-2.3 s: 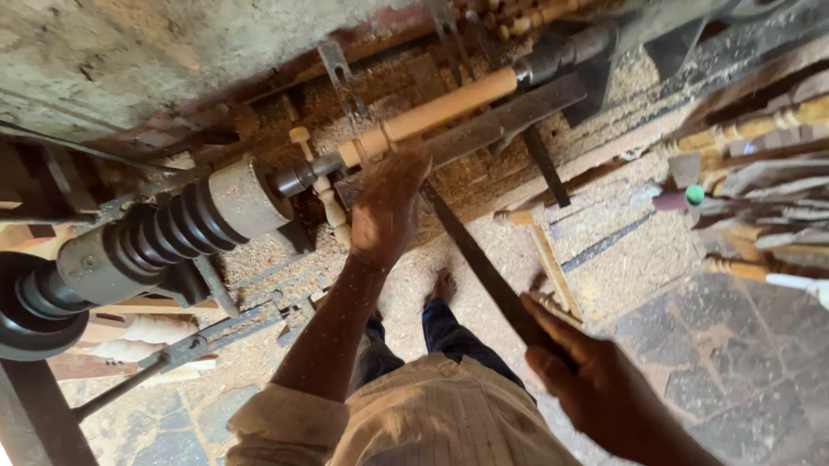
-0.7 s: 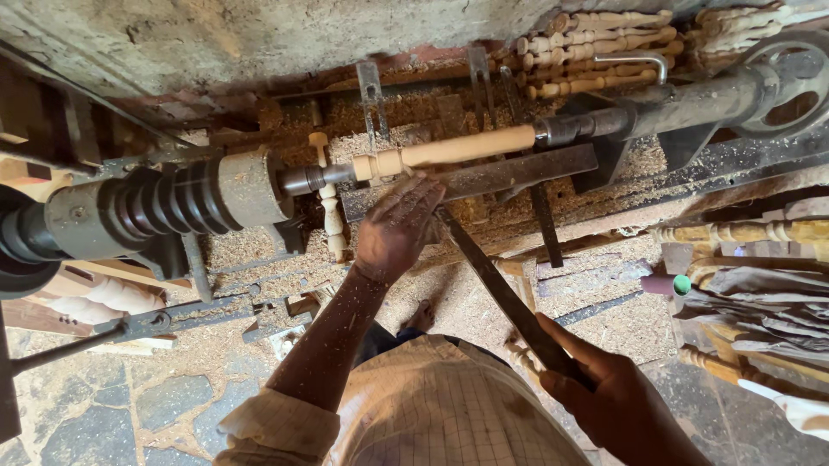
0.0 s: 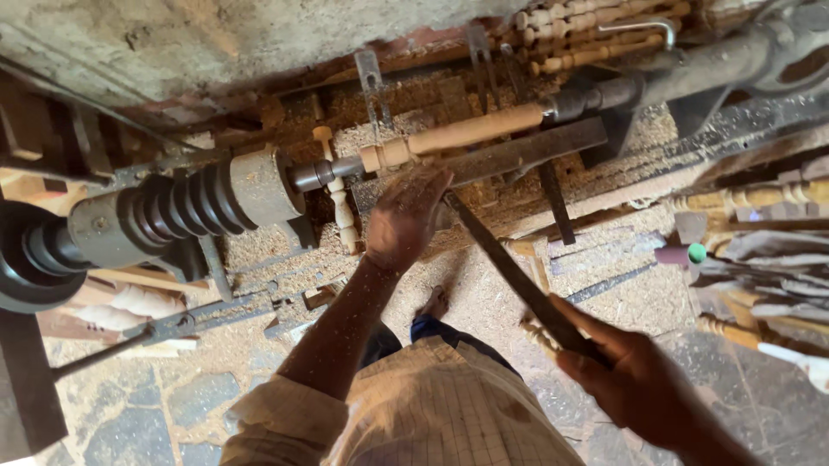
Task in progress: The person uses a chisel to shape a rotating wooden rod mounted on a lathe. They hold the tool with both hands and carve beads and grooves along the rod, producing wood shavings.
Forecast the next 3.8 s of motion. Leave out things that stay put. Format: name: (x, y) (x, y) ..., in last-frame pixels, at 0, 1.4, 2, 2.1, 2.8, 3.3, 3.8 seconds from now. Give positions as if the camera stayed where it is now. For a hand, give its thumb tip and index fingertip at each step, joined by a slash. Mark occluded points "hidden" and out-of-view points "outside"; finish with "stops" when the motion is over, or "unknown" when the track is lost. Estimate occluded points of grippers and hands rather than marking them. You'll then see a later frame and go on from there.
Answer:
long dark turning chisel: (505, 265) (375, 305) (379, 296) (384, 289) (543, 313) (603, 286) (601, 290)
pale turned wooden spindle: (338, 192) (338, 192) (338, 192) (338, 192) (338, 192) (336, 184) (366, 287)
left hand: (442, 186)/(450, 171) (376, 213)/(402, 193) (371, 191)/(394, 186) (378, 192)/(393, 187) (368, 284)/(352, 261) (380, 202)/(355, 207) (396, 315)/(389, 302)
right hand: (561, 360)/(559, 308) (341, 411)/(393, 358) (355, 403)/(406, 357) (369, 408)/(414, 361) (608, 391)/(613, 362) (668, 341)/(674, 327) (655, 361)/(661, 343)

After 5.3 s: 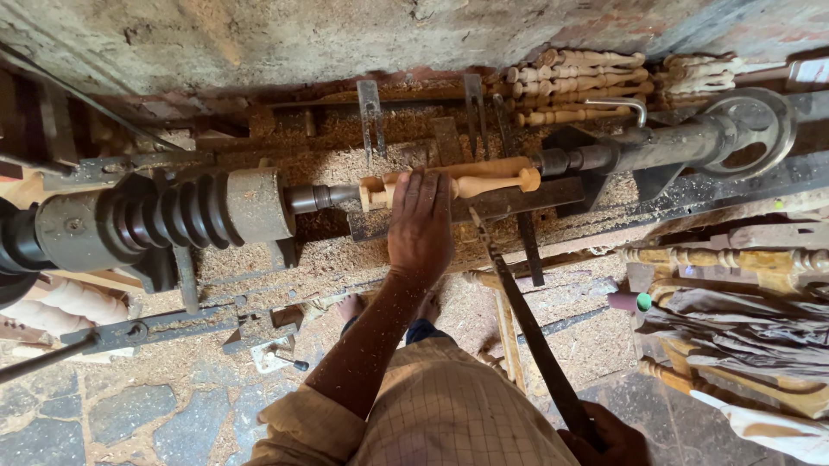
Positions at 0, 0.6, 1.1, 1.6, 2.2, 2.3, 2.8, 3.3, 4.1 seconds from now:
long dark turning chisel: (531, 330) (517, 327) (510, 315) (504, 319) (475, 327) (480, 333) (476, 331) (501, 333) (492, 324)
pale turned wooden spindle: (451, 188) (448, 189) (445, 186) (306, 328) (326, 228) stops
left hand: (436, 202)/(442, 175) (436, 199)/(441, 172) (445, 194)/(446, 174) (309, 355)/(298, 328) (413, 293)/(419, 262) (444, 266)/(461, 246) (459, 239)/(472, 234) (463, 234)/(474, 229) (459, 226)/(471, 225)
right hand: (560, 429)/(569, 407) (553, 427)/(561, 401) (533, 411)/(539, 388) (523, 418)/(530, 389) (483, 433)/(510, 384) (487, 435)/(511, 382) (480, 432)/(499, 387) (519, 422)/(529, 368) (504, 412)/(520, 360)

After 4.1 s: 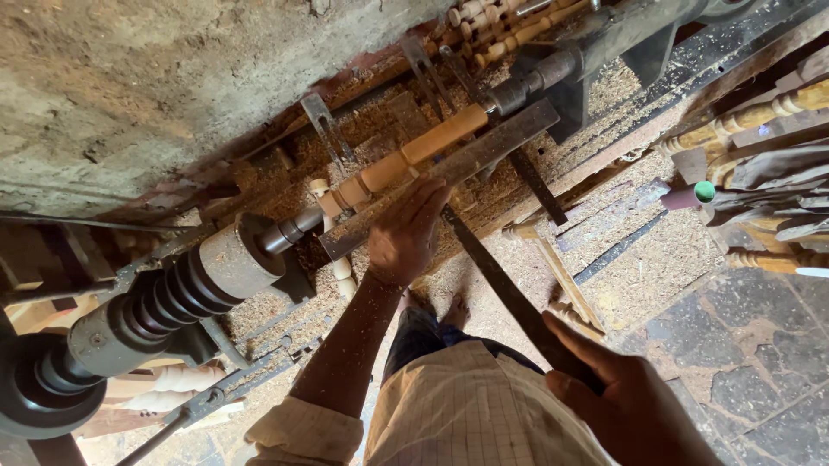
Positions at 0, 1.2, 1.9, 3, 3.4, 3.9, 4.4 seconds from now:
long dark turning chisel: (503, 282) (519, 272) (493, 305) (436, 309) (445, 311) (552, 254) (562, 223)
left hand: (435, 195)/(447, 188) (447, 195)/(452, 184) (449, 238)/(450, 203) (400, 215)/(423, 197) (409, 219)/(426, 198) (471, 187)/(469, 177) (481, 179)/(475, 163)
right hand: (541, 371)/(545, 309) (570, 360)/(573, 304) (533, 402)/(532, 339) (443, 417)/(470, 356) (462, 414)/(475, 348) (622, 326)/(618, 272) (650, 284)/(635, 242)

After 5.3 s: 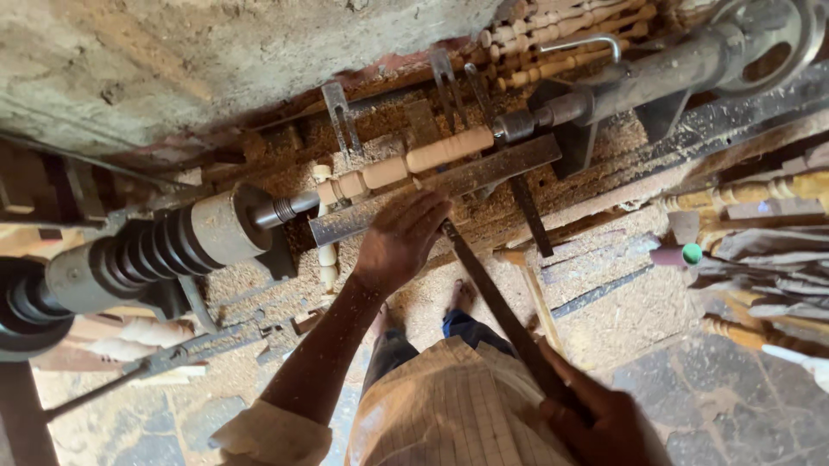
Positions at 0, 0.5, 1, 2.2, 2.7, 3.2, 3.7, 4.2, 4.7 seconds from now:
long dark turning chisel: (500, 308) (400, 330) (365, 319) (367, 317) (419, 319) (514, 265) (468, 295) (429, 323) (482, 296)
left hand: (447, 222)/(450, 207) (382, 225)/(403, 214) (368, 228)/(386, 208) (373, 223)/(392, 205) (390, 218)/(403, 212) (423, 197)/(421, 186) (407, 203)/(415, 194) (395, 216)/(410, 207) (415, 198)/(426, 191)
right hand: (542, 403)/(547, 345) (392, 439)/(430, 380) (337, 436)/(390, 381) (334, 428)/(385, 376) (423, 428)/(460, 380) (600, 342)/(599, 312) (524, 399)/(535, 356) (446, 430)/(474, 386) (548, 410)/(554, 366)

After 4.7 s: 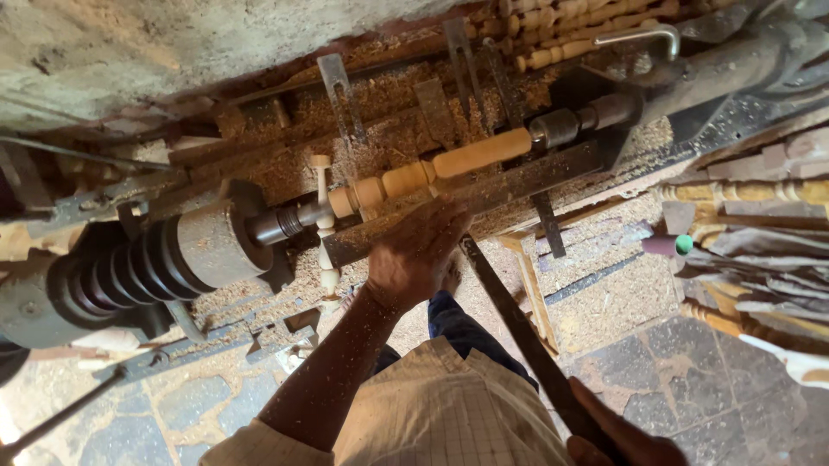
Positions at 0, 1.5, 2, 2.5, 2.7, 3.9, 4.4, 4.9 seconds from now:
long dark turning chisel: (521, 326) (559, 306) (512, 330) (478, 349) (517, 334) (579, 279) (521, 327) (515, 330)
left hand: (455, 223)/(468, 214) (453, 219)/(457, 216) (444, 223)/(454, 216) (438, 234)/(449, 227) (443, 224)/(455, 220) (460, 213)/(467, 205) (457, 226)/(462, 219) (449, 224)/(462, 218)
right hand: (580, 437)/(583, 388) (632, 380)/(616, 332) (563, 430)/(570, 378) (501, 453)/(519, 402) (572, 423)/(578, 378) (664, 342)/(637, 290) (568, 429)/(570, 363) (558, 433)/(564, 374)

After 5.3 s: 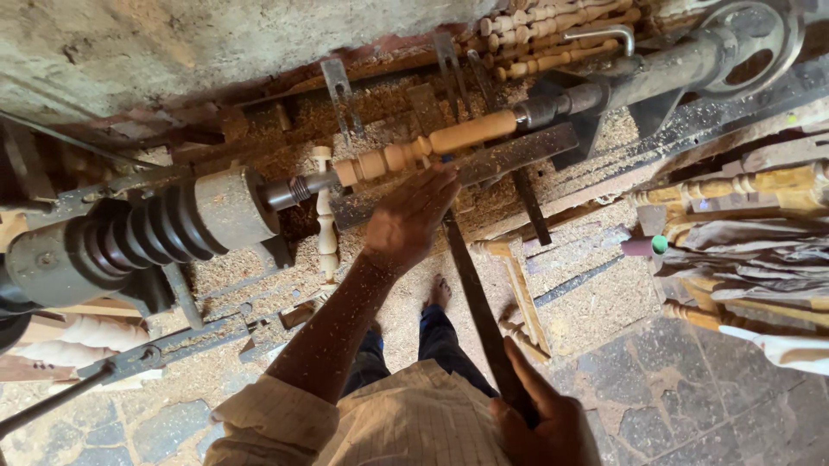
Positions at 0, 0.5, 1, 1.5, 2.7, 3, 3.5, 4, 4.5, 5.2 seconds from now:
long dark turning chisel: (477, 298) (545, 237) (558, 194) (528, 250) (556, 250) (542, 263) (492, 285) (492, 286) (562, 262) (537, 268)
left hand: (438, 188)/(456, 181) (451, 175)/(459, 170) (455, 171)/(458, 161) (436, 178)/(449, 169) (490, 182)/(498, 166) (479, 190)/(488, 175) (451, 185)/(468, 180) (457, 181)/(471, 180) (493, 164)/(505, 162) (499, 170)/(529, 157)
right hand: (499, 407)/(512, 344) (622, 303)/(594, 256) (644, 233)/(605, 198) (595, 320)/(577, 275) (613, 327)/(603, 274) (598, 356)/(588, 295) (518, 391)/(531, 331) (517, 390)/(531, 337) (616, 352)/(616, 315) (544, 359)/(569, 326)

